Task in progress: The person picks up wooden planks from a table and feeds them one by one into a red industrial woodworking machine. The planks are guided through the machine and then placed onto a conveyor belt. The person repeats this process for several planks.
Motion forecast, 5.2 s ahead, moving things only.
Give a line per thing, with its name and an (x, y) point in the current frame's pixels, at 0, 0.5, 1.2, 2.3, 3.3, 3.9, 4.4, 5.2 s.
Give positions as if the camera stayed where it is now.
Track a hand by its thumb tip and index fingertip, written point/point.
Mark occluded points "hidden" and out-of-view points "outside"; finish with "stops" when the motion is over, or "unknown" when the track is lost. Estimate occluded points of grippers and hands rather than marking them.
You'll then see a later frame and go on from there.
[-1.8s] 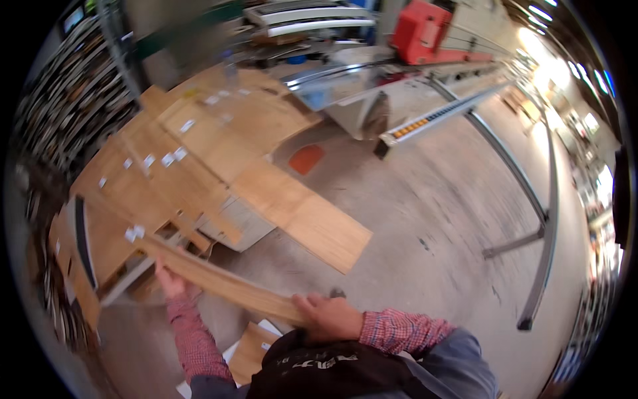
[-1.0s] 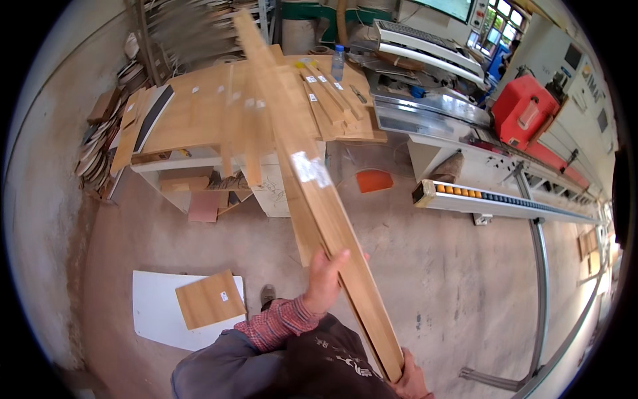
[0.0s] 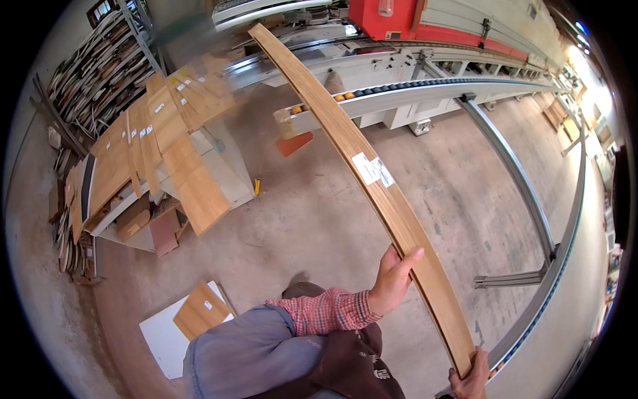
bundle of long narrow wooden strips: (376, 177) (411, 195) (424, 236) (374, 141) (350, 114) (348, 112) (346, 98) (356, 91)
left hand: (416, 249)/(416, 237) (446, 253)/(442, 247) (423, 238)/(429, 238) (298, 136)/(299, 127) (316, 60)/(312, 47) (324, 67)/(320, 59) (333, 61)/(329, 54) (343, 56)/(341, 51)
right hand: (452, 370)/(477, 345) (469, 362)/(487, 339) (419, 281)/(444, 252) (387, 174)/(399, 150) (365, 104)/(366, 94) (334, 78)/(336, 89) (331, 82)/(332, 87) (346, 76)/(346, 84)

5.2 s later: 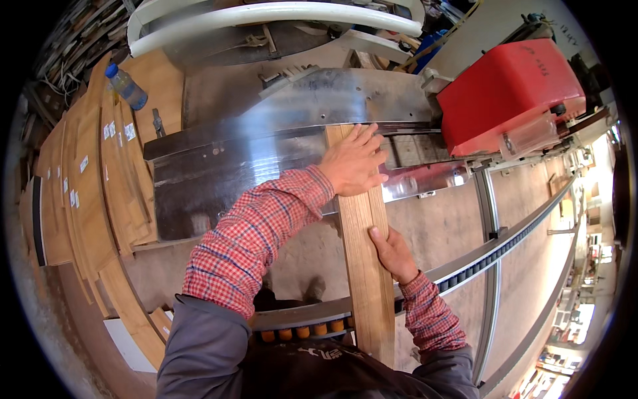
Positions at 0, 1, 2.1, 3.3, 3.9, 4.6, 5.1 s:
bundle of long narrow wooden strips: (370, 279) (376, 270) (383, 281) (381, 193) (387, 206) (392, 232) (390, 239)
short wide wooden panel: (92, 188) (92, 188) (92, 188) (99, 185) (98, 195) (106, 217) (108, 221)
left hand: (383, 176)/(384, 150) (384, 176)/(375, 166) (393, 175)/(387, 160) (102, 238)/(95, 247) (125, 240)/(102, 236) (110, 265)/(112, 276) (121, 280)/(117, 287)
right hand: (370, 229)/(363, 226) (374, 225)/(364, 227) (364, 242)/(398, 205) (365, 234)/(404, 201) (372, 234)/(406, 198) (380, 231)/(408, 198) (379, 229)/(406, 195)

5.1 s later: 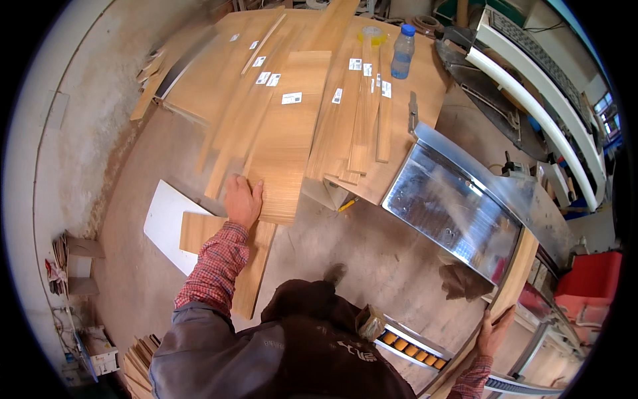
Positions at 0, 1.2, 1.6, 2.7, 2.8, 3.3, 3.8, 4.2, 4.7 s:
bundle of long narrow wooden strips: (486, 324) (453, 359) (442, 366) (433, 361) (434, 361) (434, 365) (436, 358) (440, 360) (443, 369)
short wide wooden panel: (286, 128) (270, 161) (286, 220) (417, 296) (417, 296) (428, 301) (435, 301) stops
left hand: (259, 184)/(246, 185) (248, 244)/(253, 231) (237, 350)/(245, 328) outside outside (442, 281)/(440, 276) (451, 282)/(448, 275) (452, 282)/(450, 276) (451, 289)/(446, 282)
right hand: (488, 312)/(515, 303) (478, 303)/(509, 299) (485, 295)/(513, 291) (483, 290)/(513, 288) (484, 290)/(514, 289) (482, 294)/(512, 292) (487, 290)/(511, 291) (496, 293)/(502, 286) (502, 291)/(489, 291)

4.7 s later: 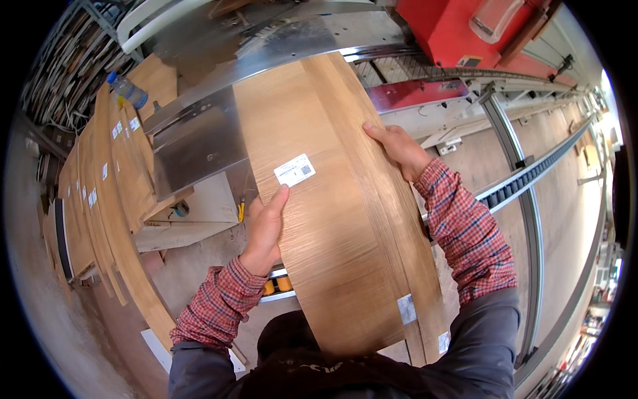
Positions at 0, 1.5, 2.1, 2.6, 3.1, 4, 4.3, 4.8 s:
bundle of long narrow wooden strips: (411, 249) (500, 177) (530, 159) (558, 158) (584, 181) (614, 191) stops
short wide wooden panel: (314, 204) (457, 152) (515, 136) (562, 127) (552, 137) (595, 149) stops
left hand: (286, 186)/(291, 183) (392, 150)/(386, 149) (461, 129)/(456, 130) (485, 111)/(476, 112) (482, 112)/(476, 112) (322, 244)/(310, 231) (370, 248)/(362, 249) (380, 252)/(361, 236)
right hand: (364, 125)/(363, 140) (443, 106)/(436, 120) (493, 100)/(484, 108) (501, 88)/(495, 93) (513, 100)/(520, 96) (455, 195)/(459, 199) (502, 160)/(500, 160) (491, 140)/(492, 144)

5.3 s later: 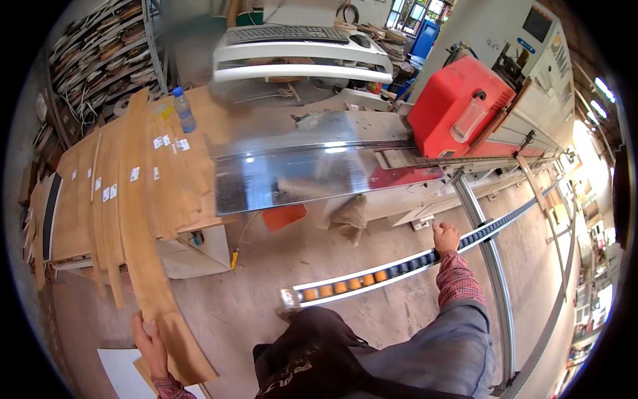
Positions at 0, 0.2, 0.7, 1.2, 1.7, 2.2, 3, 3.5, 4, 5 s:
long wide wooden plank: (137, 219) (137, 219) (141, 230) (165, 237) (147, 224) (147, 224) (147, 224) (147, 224) (152, 263) (136, 281)
thin narrow wooden strip: (94, 214) (94, 214) (94, 214) (94, 214) (91, 223) (75, 233) (92, 258) (108, 245) (130, 234) (132, 242)
medium-width wooden slat: (107, 217) (107, 217) (107, 217) (107, 217) (107, 217) (107, 222) (104, 220) (107, 221) (135, 222) (142, 241)
left hand: (152, 323)/(142, 312) (147, 337)/(141, 330) (180, 332)/(188, 325) (181, 336)/(191, 333) (106, 264)/(112, 267) (104, 297)/(107, 300) (134, 330)/(139, 334) (138, 326)/(148, 329) (166, 276)/(177, 274) (132, 269)/(145, 273)
right hand: (434, 224)/(440, 227) (414, 238)/(420, 234) (224, 314)/(225, 305) (218, 311)/(220, 309) (158, 298)/(162, 286) (131, 286)/(134, 285) (124, 282)/(132, 281) (118, 276)/(128, 269) (165, 296)/(176, 277) (189, 332)/(198, 316)

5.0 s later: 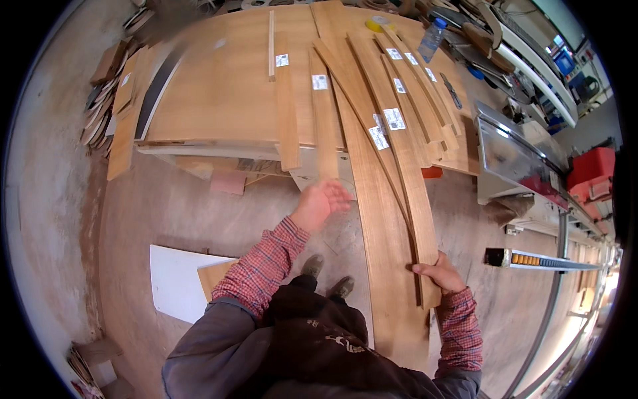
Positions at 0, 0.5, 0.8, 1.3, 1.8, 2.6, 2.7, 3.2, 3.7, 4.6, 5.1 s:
long wide wooden plank: (381, 199) (397, 261) (426, 349) outside (509, 378) (508, 386) (524, 382) (536, 377) stops
thin narrow wooden strip: (382, 150) (481, 305) (497, 396) outside (500, 386) (517, 379) (525, 378) (516, 358) (530, 370) (555, 300) (562, 272)
medium-width wooden slat: (405, 155) (462, 284) (480, 363) (492, 382) (507, 369) (516, 366) (524, 361) (532, 347) (529, 347) (553, 283) (549, 259)
left hand: (321, 175)/(338, 184) (350, 149)/(362, 151) (404, 210)/(400, 191) (479, 338)/(482, 323) (499, 333)/(498, 327) (500, 331)/(510, 318) (501, 329)/(508, 318) (506, 322)/(501, 319) (525, 323)/(518, 318) (557, 262)/(552, 262) (552, 205)/(556, 191)
right hand: (413, 269)/(412, 252) (427, 373)/(435, 348) outside/(442, 396) outside outside outside outside outside outside (548, 295)/(539, 294) (544, 286)/(536, 282)

